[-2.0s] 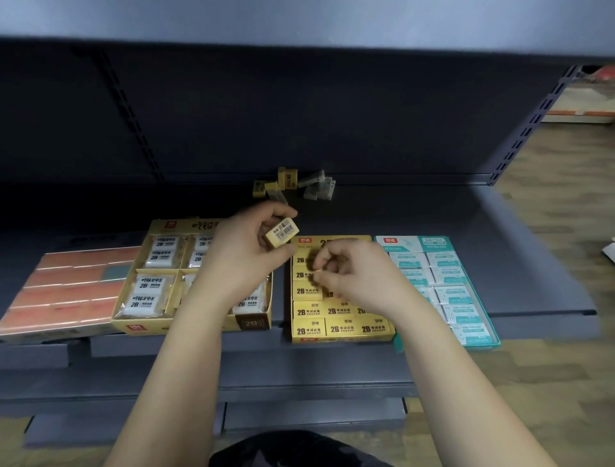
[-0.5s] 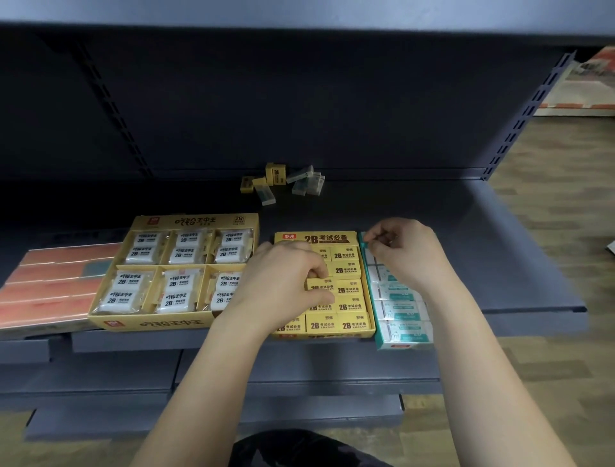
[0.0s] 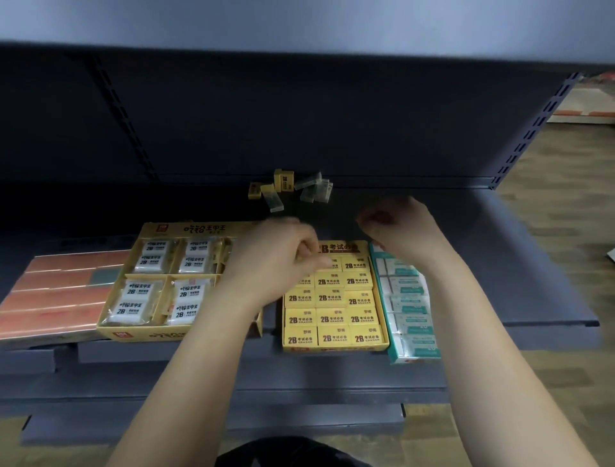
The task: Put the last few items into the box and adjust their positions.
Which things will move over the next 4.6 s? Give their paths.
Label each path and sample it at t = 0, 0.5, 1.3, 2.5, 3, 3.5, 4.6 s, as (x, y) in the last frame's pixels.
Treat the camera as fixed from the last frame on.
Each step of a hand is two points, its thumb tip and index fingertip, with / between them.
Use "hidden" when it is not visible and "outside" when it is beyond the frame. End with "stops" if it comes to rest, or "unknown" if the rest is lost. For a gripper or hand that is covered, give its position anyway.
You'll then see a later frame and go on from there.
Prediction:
yellow 2B eraser: (286, 180) (286, 180) hidden (343, 244) (372, 268) (363, 296) (359, 298)
yellow 2B eraser: (255, 191) (253, 189) (252, 187) (285, 210) (291, 239) (281, 245) (296, 253)
left hand: (336, 261)/(321, 253) (257, 190)/(253, 194) (250, 195)/(255, 178) (291, 209)/(308, 198) (296, 235)/(317, 226) (290, 243)/(305, 228) (315, 271)/(315, 239)
right hand: (363, 217)/(352, 220) (302, 167)/(297, 166) (294, 179)/(295, 174) (352, 234)/(343, 232) (374, 282)/(374, 263) (359, 303)/(361, 289) (349, 306)/(353, 293)

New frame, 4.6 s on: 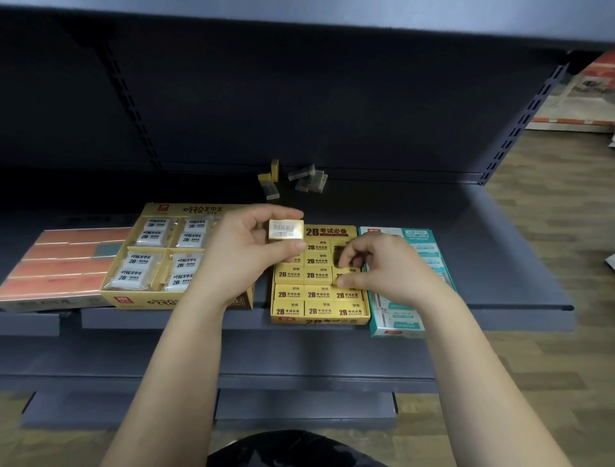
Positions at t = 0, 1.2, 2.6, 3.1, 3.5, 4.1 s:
yellow 2B eraser: (285, 229) (291, 284) (287, 290) stops
left hand: (302, 245)/(303, 216) (313, 266)/(300, 266) (303, 300)/(298, 275) (245, 210)/(246, 212) (221, 186)/(224, 187) (262, 173)/(259, 171)
right hand: (335, 283)/(339, 271) (352, 232)/(349, 236) (339, 221)/(334, 225) (291, 171)/(292, 181) (270, 161)/(270, 166) (303, 175)/(304, 165)

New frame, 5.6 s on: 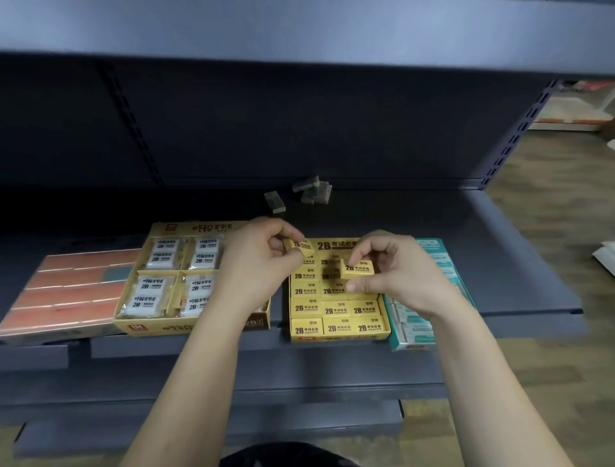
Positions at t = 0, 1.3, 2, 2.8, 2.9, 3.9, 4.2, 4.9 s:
yellow 2B eraser: (357, 269) (335, 305) hidden hidden hidden (336, 307) stops
yellow 2B eraser: (300, 246) (298, 256) (374, 297) (366, 306) stops
left hand: (300, 253)/(307, 240) (304, 270)/(300, 250) (380, 304)/(388, 279) (373, 315)/(374, 295) (371, 315)/(372, 293) (316, 230)/(316, 224) (260, 198)/(264, 195) (216, 163)/(223, 164)
right hand: (340, 291)/(348, 266) (333, 318)/(327, 305) (394, 269)/(390, 270) (391, 269)/(388, 269) (390, 269)/(388, 270) (344, 197)/(344, 208) (324, 176)/(324, 188) (313, 182)/(314, 184)

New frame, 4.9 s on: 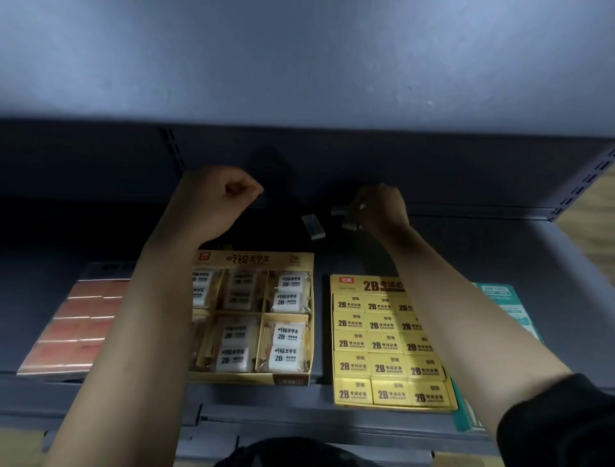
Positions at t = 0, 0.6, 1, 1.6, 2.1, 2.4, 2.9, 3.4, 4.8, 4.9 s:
teal and white eraser: (344, 209) (372, 212) (383, 233) (436, 281) (520, 332) (533, 359) (523, 367) (526, 352) (464, 351) (463, 341)
teal and white eraser: (313, 226) (316, 229) (320, 231) (372, 268) (407, 317) (416, 326) (411, 326) (413, 320) (427, 322) (431, 321)
left hand: (256, 189)/(263, 190) (319, 232)/(321, 207) (323, 242)/(325, 216) (387, 288)/(386, 247) (420, 331)/(413, 287) (429, 337)/(421, 292) (423, 336)/(416, 294) (423, 330)/(416, 287) (433, 333)/(425, 281) (436, 327)/(431, 283)
right hand: (356, 206)/(357, 207) (375, 216)/(374, 207) (392, 236)/(388, 225) (438, 272)/(434, 267) (525, 342)/(489, 321) (539, 396)/(547, 363) (543, 362)/(527, 336) (544, 369)/(549, 359) (478, 372)/(476, 359) (478, 362)/(477, 358)

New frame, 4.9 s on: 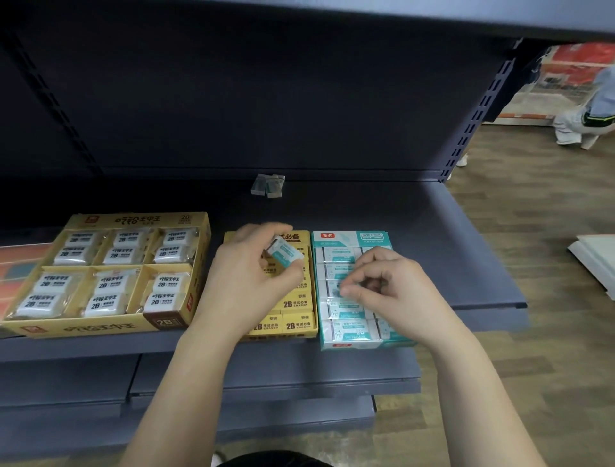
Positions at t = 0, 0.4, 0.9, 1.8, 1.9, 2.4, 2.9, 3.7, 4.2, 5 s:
teal and white eraser: (284, 253) (300, 258) (396, 274) (388, 287) stops
teal and white eraser: (275, 187) (275, 187) (275, 187) (275, 187) (275, 187) (275, 187) (275, 187) (309, 184) (313, 194) (373, 234)
teal and white eraser: (259, 185) (259, 185) (259, 185) (259, 185) (259, 185) (259, 185) (260, 184) (268, 187) (273, 202) (286, 240)
left hand: (299, 263)/(296, 226) (318, 257)/(305, 251) (397, 277)/(399, 266) (396, 283)/(386, 279) (395, 290)/(385, 277) (309, 212)/(308, 208) (249, 179)/(252, 167) (263, 195)/(271, 169) (269, 211)/(262, 194) (311, 260)/(301, 221)
right hand: (339, 291)/(338, 288) (386, 257)/(383, 260) (410, 275)/(407, 276) (406, 270)/(401, 272) (403, 269)/(394, 270) (368, 215)/(361, 216) (273, 181)/(286, 193) (313, 196)/(314, 195) (319, 212)/(316, 202) (362, 256)/(388, 254)

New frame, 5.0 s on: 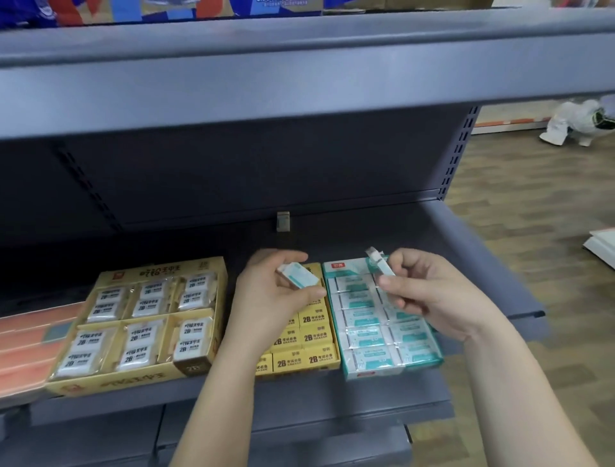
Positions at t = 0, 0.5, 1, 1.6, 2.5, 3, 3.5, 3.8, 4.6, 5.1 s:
teal and white eraser: (381, 263) (395, 300) (387, 328) (365, 339) hidden hidden hidden (368, 336) hidden hidden
teal and white eraser: (299, 275) (301, 293) (291, 302) (296, 301) (418, 317) (410, 329) (411, 328) (409, 330) hidden hidden
teal and white eraser: (283, 221) (283, 221) (283, 221) (283, 221) (283, 221) (283, 221) (283, 221) (283, 221) (279, 220) (262, 231)
left hand: (325, 293)/(312, 257) (330, 307)/(313, 272) (311, 314)/(303, 288) (282, 285)/(289, 282) (415, 323)/(411, 317) (408, 324)/(407, 319) (405, 319)/(413, 315) (366, 301)/(378, 289) (183, 255)/(197, 246) (155, 243)/(158, 255)
right hand: (373, 284)/(398, 279) (408, 307)/(394, 303) (397, 331)/(397, 318) (358, 332)/(372, 322) (422, 305)/(424, 306) (419, 300)/(423, 304) (419, 292)/(421, 299) (393, 261)/(388, 265) (285, 219)/(291, 222) (254, 226)/(272, 238)

